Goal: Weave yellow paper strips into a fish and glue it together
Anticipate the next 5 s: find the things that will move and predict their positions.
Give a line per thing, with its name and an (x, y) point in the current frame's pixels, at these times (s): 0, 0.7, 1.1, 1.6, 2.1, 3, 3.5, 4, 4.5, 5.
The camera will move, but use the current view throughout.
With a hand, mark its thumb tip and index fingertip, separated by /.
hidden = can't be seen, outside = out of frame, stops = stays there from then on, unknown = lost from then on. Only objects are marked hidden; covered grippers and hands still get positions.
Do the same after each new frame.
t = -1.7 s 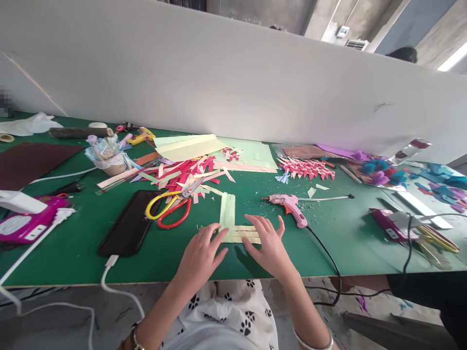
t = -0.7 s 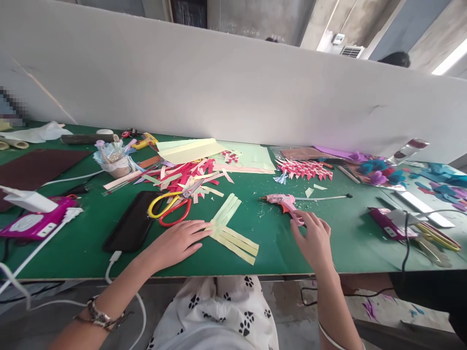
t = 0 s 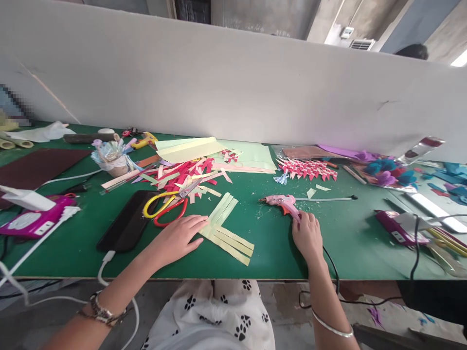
pink hot glue gun: (285, 203) (296, 192) (293, 193) (291, 193) (289, 195) (263, 181) (237, 195) (235, 199) (237, 197) (240, 195)
left hand: (202, 238)/(210, 225) (224, 214)/(220, 207) (223, 210)/(217, 211) (221, 206)/(219, 210) (224, 206)/(218, 211) (200, 229)/(209, 229) (202, 231)/(208, 236) stops
right hand: (296, 219)/(295, 214) (301, 207)/(303, 202) (300, 210)/(301, 205) (298, 210)/(301, 206) (297, 211)/(299, 207) (266, 197)/(274, 189) (246, 206)/(248, 194) (246, 208)/(247, 198) (249, 206)/(249, 198) (251, 203)/(251, 196)

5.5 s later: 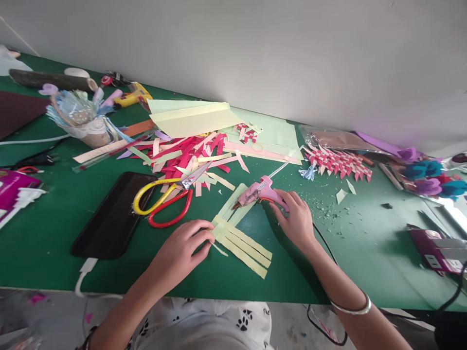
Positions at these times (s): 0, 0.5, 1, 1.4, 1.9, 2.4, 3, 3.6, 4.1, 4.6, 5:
pink hot glue gun: (260, 192) (265, 188) (271, 184) (273, 180) (279, 179) (288, 179) (252, 200) (257, 197) (305, 176) (318, 188) (320, 193)
left hand: (208, 241)/(212, 246) (206, 240)/(212, 244) (206, 239)/(212, 244) (205, 239)/(212, 244) (205, 240)/(212, 245) (205, 240)/(212, 244) (204, 240)/(211, 246) (204, 241)/(212, 245) (205, 240)/(213, 245) (205, 234)/(216, 236) (220, 221)/(227, 222)
right hand: (274, 203)/(274, 193) (277, 200)/(278, 191) (282, 195)/(282, 189) (284, 192)/(285, 186) (288, 190)/(290, 183) (290, 200)/(303, 184) (266, 216)/(268, 201) (272, 211)/(273, 198) (308, 193)/(318, 182) (312, 198)/(325, 191) (220, 234)/(220, 218)

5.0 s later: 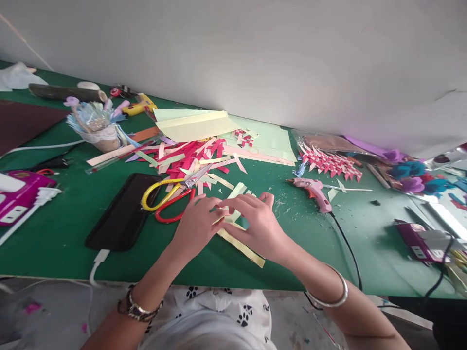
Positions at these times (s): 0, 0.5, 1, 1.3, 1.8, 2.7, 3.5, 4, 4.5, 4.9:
left hand: (221, 215)/(227, 216) (220, 218)/(224, 204) stops
right hand: (221, 222)/(221, 210) (242, 194)/(237, 194) (246, 191)/(240, 189) (248, 191)/(244, 191) (246, 189)/(241, 189) (246, 190)/(246, 185) (244, 200)/(239, 204) (247, 203)/(232, 205) (251, 205)/(231, 208) (247, 210)/(227, 214)

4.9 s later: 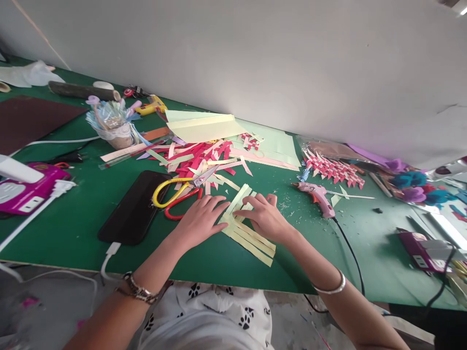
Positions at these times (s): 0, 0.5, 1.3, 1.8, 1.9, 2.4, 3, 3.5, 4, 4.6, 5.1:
woven pale yellow paper strips: (236, 224) (236, 223) (237, 225) (241, 238) (242, 245) (242, 269) (272, 236) (275, 201) (238, 214) (233, 220) (234, 218)
left hand: (229, 222)/(229, 206) (228, 222)/(228, 205) (227, 225)/(229, 208) (226, 269)/(229, 243) (230, 279)/(230, 250) (231, 281)/(236, 286) (282, 249)/(270, 238) (282, 191)/(270, 191) (235, 210)/(224, 209) (226, 235)/(226, 220) (228, 232)/(227, 235)
right hand: (253, 211)/(233, 214) (259, 205)/(238, 205) (275, 197)/(262, 190) (267, 254)/(261, 240) (266, 262)/(261, 244) (262, 292)/(257, 270) (276, 235)/(278, 240) (326, 184)/(314, 179) (325, 224)/(312, 220) (249, 218)/(244, 214) (251, 215)/(252, 222)

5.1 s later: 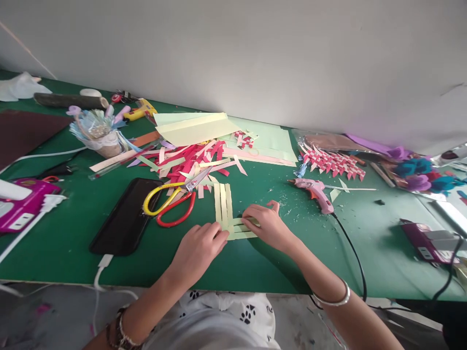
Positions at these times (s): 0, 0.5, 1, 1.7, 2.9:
left hand: (222, 237)/(222, 240) (219, 238)/(228, 236) (223, 239)/(231, 236) (171, 232)/(170, 214) (105, 217)/(109, 190)
right hand: (245, 217)/(247, 225) (249, 217)/(245, 219) (251, 223)/(246, 224) (258, 224)/(254, 219) (257, 227)/(252, 218)

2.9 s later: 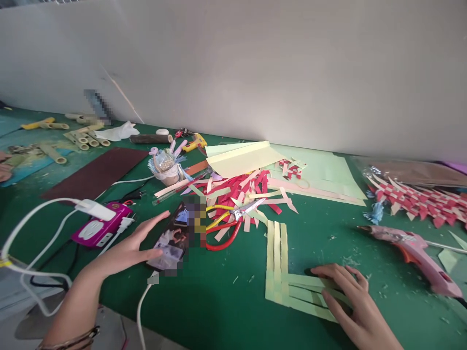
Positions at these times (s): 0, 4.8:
left hand: (164, 243)/(168, 213) (177, 247)/(174, 207)

